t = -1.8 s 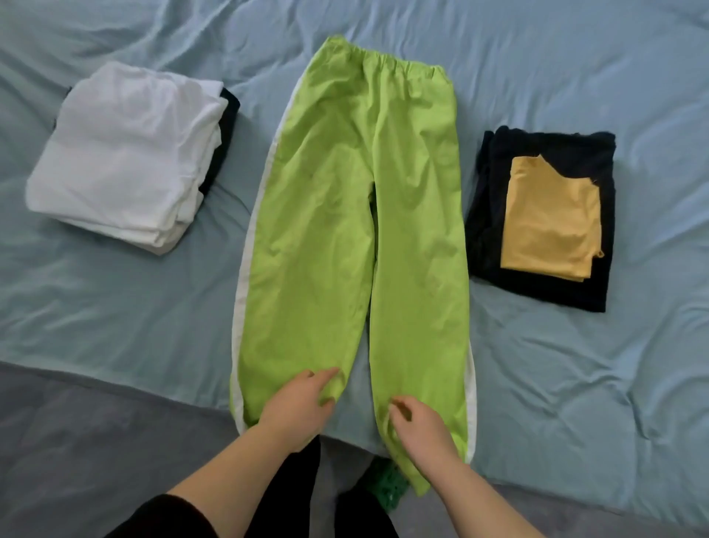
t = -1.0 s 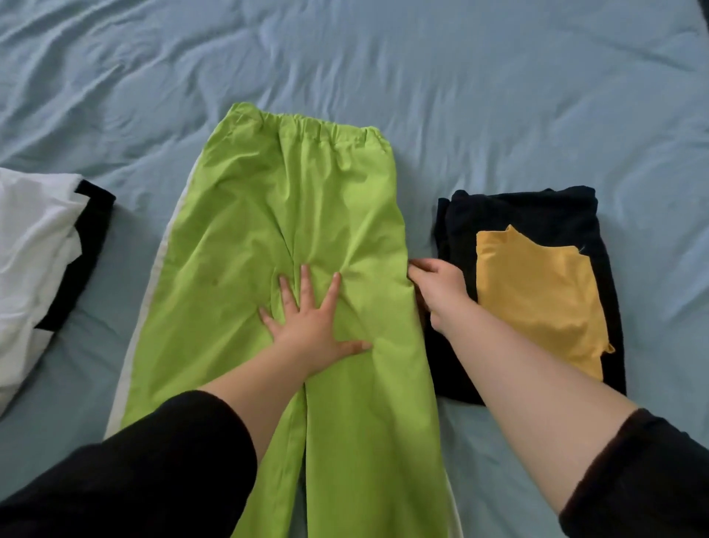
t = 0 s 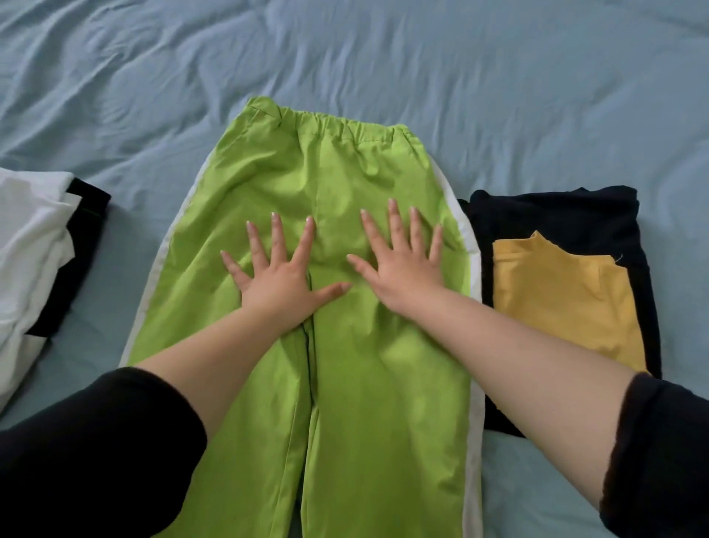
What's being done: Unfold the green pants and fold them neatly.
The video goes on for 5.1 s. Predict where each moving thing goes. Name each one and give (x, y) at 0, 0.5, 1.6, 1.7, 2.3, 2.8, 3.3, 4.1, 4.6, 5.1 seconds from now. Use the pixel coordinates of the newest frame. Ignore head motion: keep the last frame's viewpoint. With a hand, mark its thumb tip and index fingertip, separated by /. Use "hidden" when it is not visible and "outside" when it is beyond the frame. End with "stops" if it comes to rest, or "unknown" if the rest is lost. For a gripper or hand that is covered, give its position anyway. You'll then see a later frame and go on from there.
lime green pants with white stripes: (321, 333) (329, 329) (282, 379) (287, 384) (359, 451) (386, 429) (387, 430) (333, 462) (329, 473) (325, 461)
left hand: (353, 283)/(309, 215) (333, 291)/(307, 224) outside outside outside outside outside (236, 532)/outside (212, 475)/(214, 485) (282, 364)/(268, 359)
right hand: (352, 252)/(369, 208) (352, 249)/(390, 213) outside/(155, 487) outside/(173, 473) (414, 521)/(406, 526) outside outside outside/(384, 536) (435, 451)/(430, 493) (333, 368)/(334, 331)

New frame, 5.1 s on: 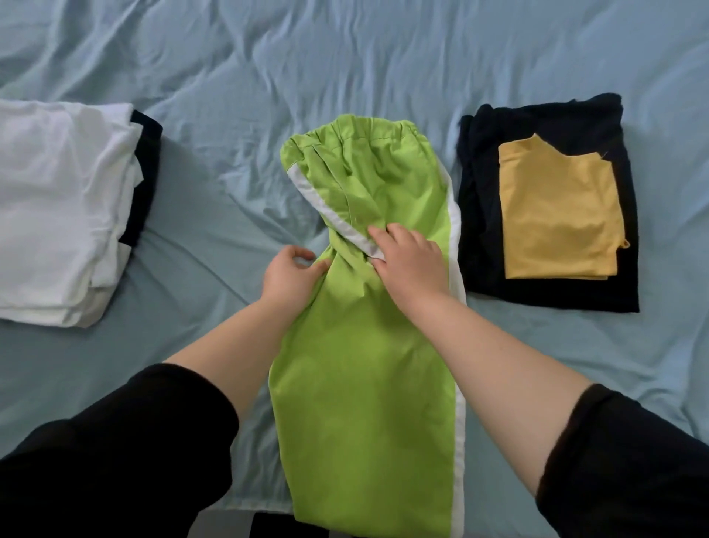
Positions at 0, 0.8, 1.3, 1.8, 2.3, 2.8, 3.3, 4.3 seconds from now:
lime green pants with white stripes: (371, 327) (357, 301) (359, 300) (366, 206) (371, 218) (369, 227) (371, 247) (374, 296)
left hand: (329, 256)/(315, 256) (330, 165)/(335, 170) (354, 179)/(338, 191) (336, 31)/(335, 16) (360, 219)/(340, 160) (364, 282)/(354, 238) (382, 481)/(384, 408) (342, 509)/(375, 477)
right hand: (372, 253)/(370, 226) (390, 151)/(395, 171) (414, 198)/(432, 195) (435, 42)/(443, 24) (398, 195)/(409, 163) (385, 273)/(399, 235) (427, 445)/(418, 394) (444, 506)/(391, 481)

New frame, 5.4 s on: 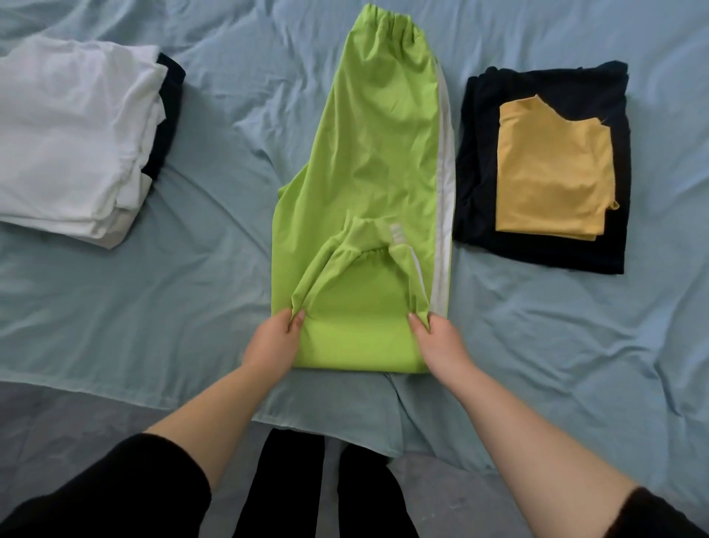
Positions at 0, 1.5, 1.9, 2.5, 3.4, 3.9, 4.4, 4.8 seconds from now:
lime green pants with white stripes: (368, 222) (370, 231) (368, 223) (356, 288) (360, 297) (359, 299) (360, 298) (370, 296)
left hand: (299, 310)/(291, 335) (421, 268)/(356, 224) (422, 266)/(357, 225) (248, 260)/(309, 276) (370, 283)/(375, 238) (350, 362)/(335, 284) (323, 316)/(260, 304) (323, 318)/(327, 315)
right hand: (407, 314)/(413, 332) (411, 121)/(453, 114) (409, 101)/(413, 97) (408, 281)/(388, 251) (383, 275)/(382, 246) (396, 352)/(422, 300) (400, 321)/(427, 333) (410, 312)/(411, 321)

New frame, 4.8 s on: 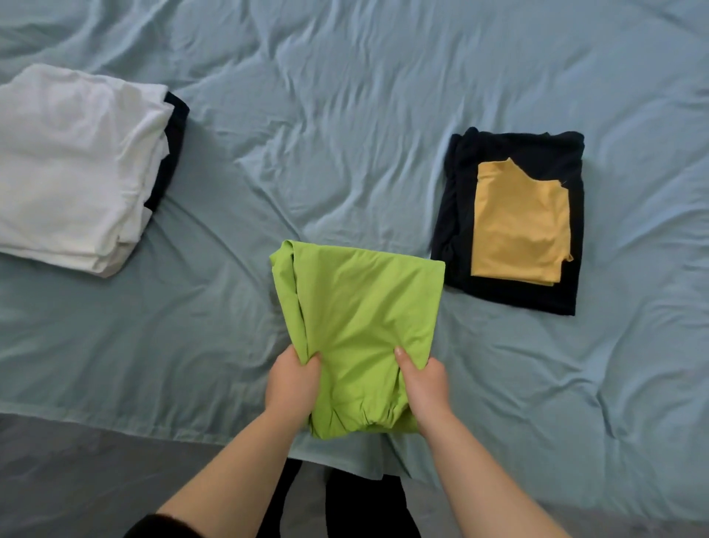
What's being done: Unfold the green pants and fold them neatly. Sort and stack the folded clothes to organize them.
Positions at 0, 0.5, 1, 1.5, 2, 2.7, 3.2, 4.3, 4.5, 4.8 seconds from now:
lime green pants with white stripes: (360, 333) (532, 242) (546, 211) (525, 213) (521, 210) (499, 344) (488, 377) outside outside outside
pile of folded black and yellow clothes: (513, 220) (513, 220) (513, 220) (513, 220) (500, 298) (528, 258) (490, 479) outside outside outside
left hand: (317, 353)/(320, 351) (489, 253)/(485, 249) (556, 240)/(546, 170) (523, 278)/(511, 205) (502, 232)/(440, 230) (479, 333)/(430, 326) (491, 338)/(433, 333) unknown
right hand: (395, 348)/(396, 356) (575, 254)/(571, 257) (554, 217)/(571, 181) (525, 255)/(531, 203) (569, 236)/(560, 260) (557, 366)/(545, 369) (543, 363)/(528, 366) unknown

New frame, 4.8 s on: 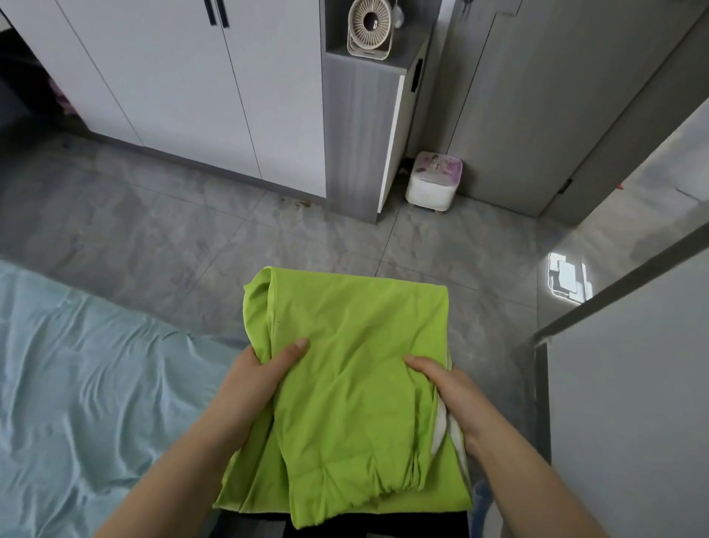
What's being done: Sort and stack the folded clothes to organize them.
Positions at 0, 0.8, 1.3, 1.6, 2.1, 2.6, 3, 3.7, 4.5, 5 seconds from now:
lime green pants with white stripes: (349, 394) (320, 185) (238, 153) (166, 133) (90, 109) (5, 88) outside outside outside outside
pile of folded black and yellow clothes: (393, 525) hidden hidden hidden hidden (32, 48) outside hidden hidden outside
left hand: (305, 341)/(294, 338) (282, 141)/(271, 166) (184, 116)/(182, 139) (100, 94)/(99, 117) (23, 75)/(28, 97) outside outside outside outside outside
right hand: (404, 358)/(402, 356) (342, 139)/(341, 147) (240, 106)/(241, 117) (167, 91)/(171, 104) (85, 70)/(91, 80) outside outside outside outside outside

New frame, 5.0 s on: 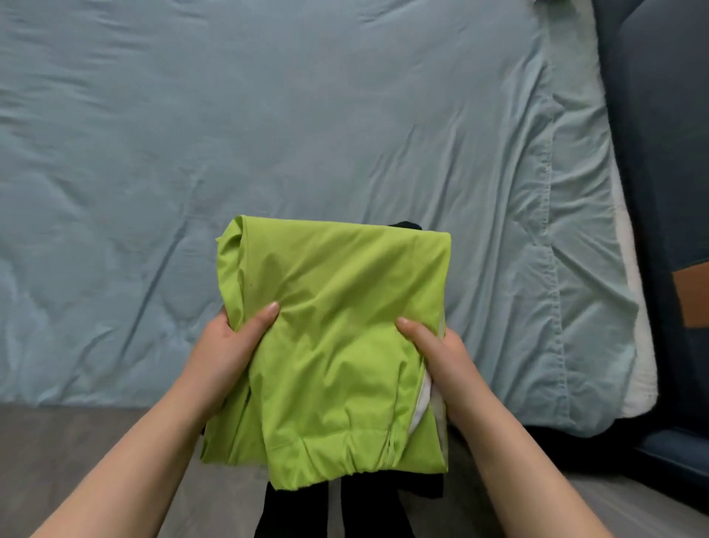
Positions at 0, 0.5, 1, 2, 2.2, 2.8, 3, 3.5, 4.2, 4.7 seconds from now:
pile of folded black and yellow clothes: (415, 483) (350, 255) (349, 267) (349, 267) (349, 267) (349, 267) hidden hidden hidden hidden
left hand: (279, 306)/(264, 296) (280, 314)/(259, 309) (297, 354)/(247, 316) (225, 428)/(230, 397) (122, 511)/(134, 488) outside outside outside outside outside
right hand: (395, 321)/(399, 312) (377, 334)/(390, 325) (370, 369)/(399, 334) (318, 413)/(324, 413) (299, 445)/(304, 449) outside outside outside outside outside

